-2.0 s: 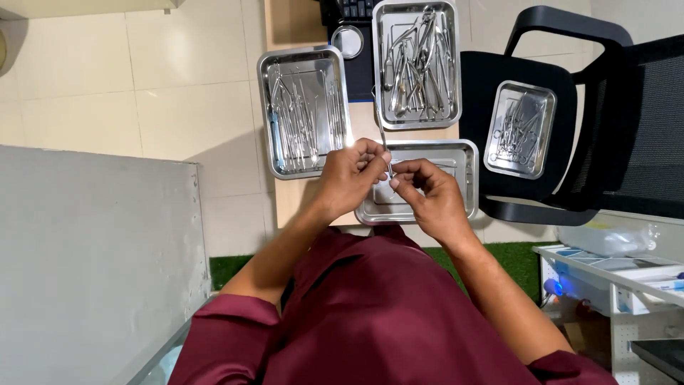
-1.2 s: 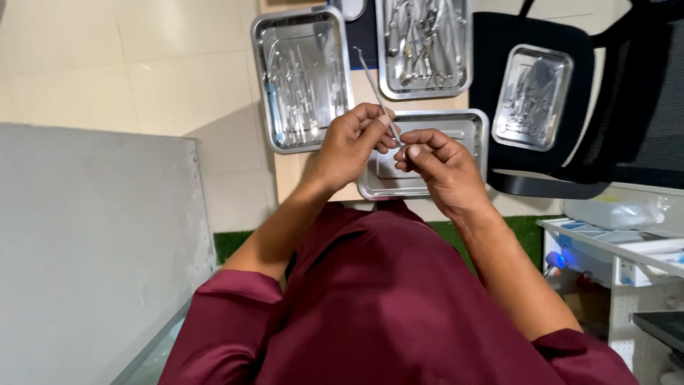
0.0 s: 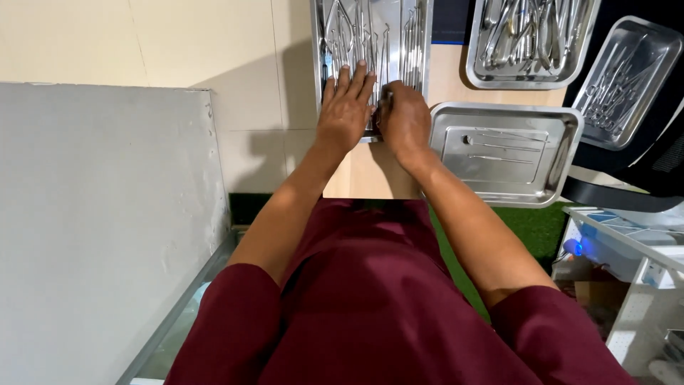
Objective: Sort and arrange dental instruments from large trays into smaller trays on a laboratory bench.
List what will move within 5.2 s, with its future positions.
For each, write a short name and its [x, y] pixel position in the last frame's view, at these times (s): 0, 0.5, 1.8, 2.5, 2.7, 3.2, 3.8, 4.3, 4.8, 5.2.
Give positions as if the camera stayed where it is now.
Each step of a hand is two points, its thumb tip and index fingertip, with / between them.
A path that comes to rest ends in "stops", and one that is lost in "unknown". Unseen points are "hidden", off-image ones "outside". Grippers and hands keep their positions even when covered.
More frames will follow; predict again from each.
left hand: [369, 108]/[371, 73] [368, 115]/[369, 77] [365, 117]/[359, 85] [364, 112]/[357, 80] [364, 111]/[357, 79] [372, 111]/[383, 80] [372, 113]/[387, 84] [372, 116]/[386, 85] [368, 114]/[381, 85] [366, 112]/[380, 84]
right hand: [387, 100]/[388, 94] [378, 107]/[374, 90] [373, 112]/[367, 82] [378, 109]/[374, 83] [381, 109]/[377, 84] [382, 116]/[390, 83] [394, 113]/[405, 84] [409, 108]/[413, 87] stops

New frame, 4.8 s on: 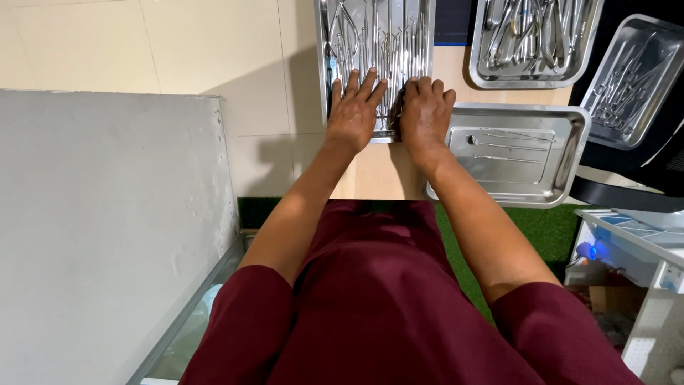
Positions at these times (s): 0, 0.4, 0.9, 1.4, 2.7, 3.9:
thin steel dental explorer: hidden hidden hidden hidden [364, 88] [394, 171]
left hand: [372, 111]/[384, 80] [370, 108]/[383, 79] [376, 112]/[366, 74] [375, 117]/[367, 78] [344, 115]/[349, 93] [377, 173]/[377, 170]
right hand: [413, 97]/[413, 82] [413, 99]/[412, 79] [415, 102]/[415, 79] [411, 106]/[412, 81] [362, 116]/[377, 117] [405, 176]/[405, 171]

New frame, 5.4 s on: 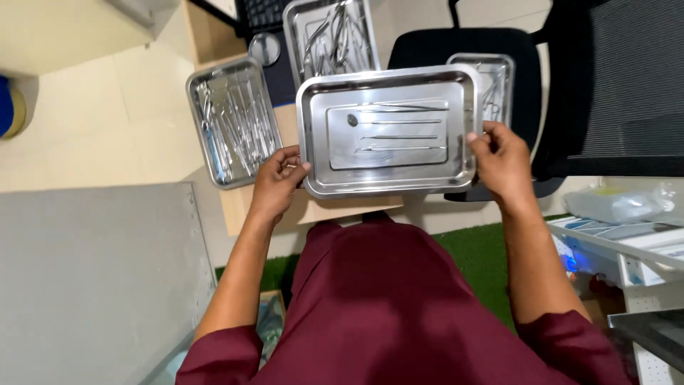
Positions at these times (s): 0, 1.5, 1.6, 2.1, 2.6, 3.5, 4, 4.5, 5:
thin steel dental explorer: [400, 149] outside outside outside outside hidden hidden hidden hidden
steel tray with dental mirror and probes: [388, 133] outside outside outside outside outside outside outside outside
left hand: [307, 165]/[305, 150] outside outside outside outside outside outside outside outside
right hand: [470, 139]/[474, 131] outside outside outside outside outside outside outside outside

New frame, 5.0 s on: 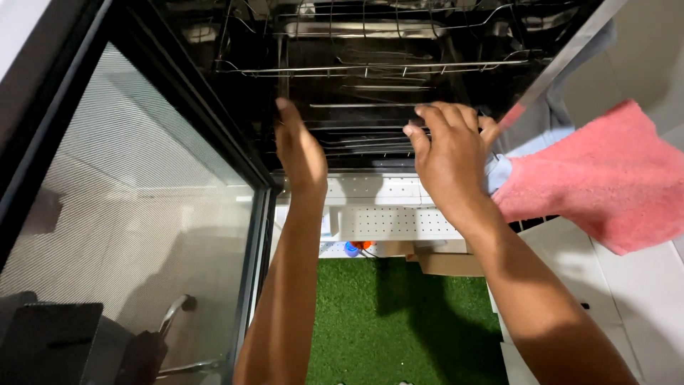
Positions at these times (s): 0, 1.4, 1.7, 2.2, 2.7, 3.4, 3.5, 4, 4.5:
steel tray with dental mirror and probes: [374, 86] [356, 147] hidden hidden hidden hidden hidden hidden hidden
right hand: [407, 129]/[418, 113] [378, 322]/[377, 290] outside outside outside outside outside outside outside

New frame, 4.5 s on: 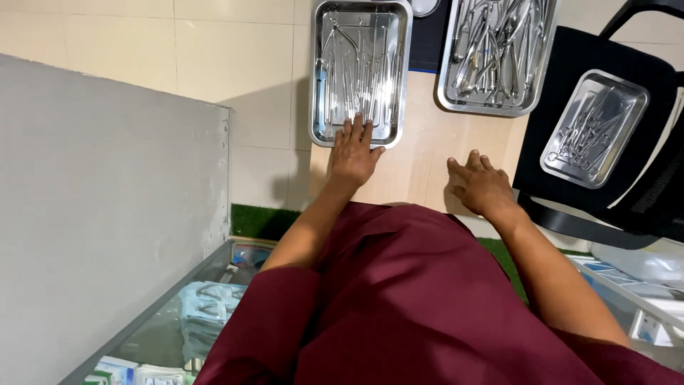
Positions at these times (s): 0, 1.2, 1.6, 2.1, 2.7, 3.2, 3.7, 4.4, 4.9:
left hand: [383, 148]/[368, 120] [381, 135]/[356, 103] [384, 135]/[359, 103] [390, 137]/[369, 103] [391, 146]/[367, 111] [376, 170]/[357, 144] [408, 167]/[392, 145] [462, 53]/[438, 28] outside
right hand: [453, 188]/[449, 160] [456, 188]/[456, 158] [462, 192]/[463, 164] [471, 193]/[472, 164] [473, 188]/[474, 159] [536, 79]/[540, 84] outside outside outside

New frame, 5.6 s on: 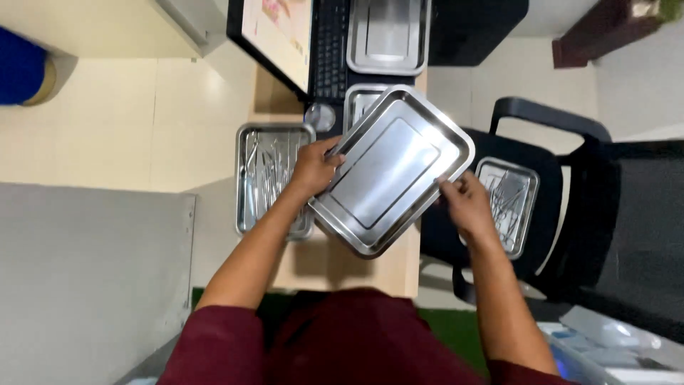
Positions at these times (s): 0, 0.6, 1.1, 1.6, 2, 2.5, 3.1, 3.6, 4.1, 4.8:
empty steel tray: [390, 171] [416, 249] [425, 239] [418, 242] [382, 290] stops
curved-handled steel dental pliers: [227, 151] [227, 151] [227, 151] [227, 151] [227, 151] [254, 197] [268, 245] [331, 261] [409, 221] [403, 203]
left hand: [343, 154]/[341, 134] [364, 222]/[367, 204] [334, 224]/[336, 218] [335, 218]/[332, 214] [317, 189]/[309, 179] [254, 186]/[254, 187] [281, 240]/[280, 227] [339, 245]/[332, 238] [336, 267]/[324, 254] [316, 290]/[305, 277]
right hand: [438, 181]/[438, 177] [471, 253]/[477, 259] [475, 253]/[481, 257] [395, 241]/[394, 218] [373, 249]/[370, 225] [353, 284]/[344, 256] [318, 275]/[324, 246] [337, 270]/[349, 237] [386, 210]/[400, 199] [384, 185]/[396, 176]

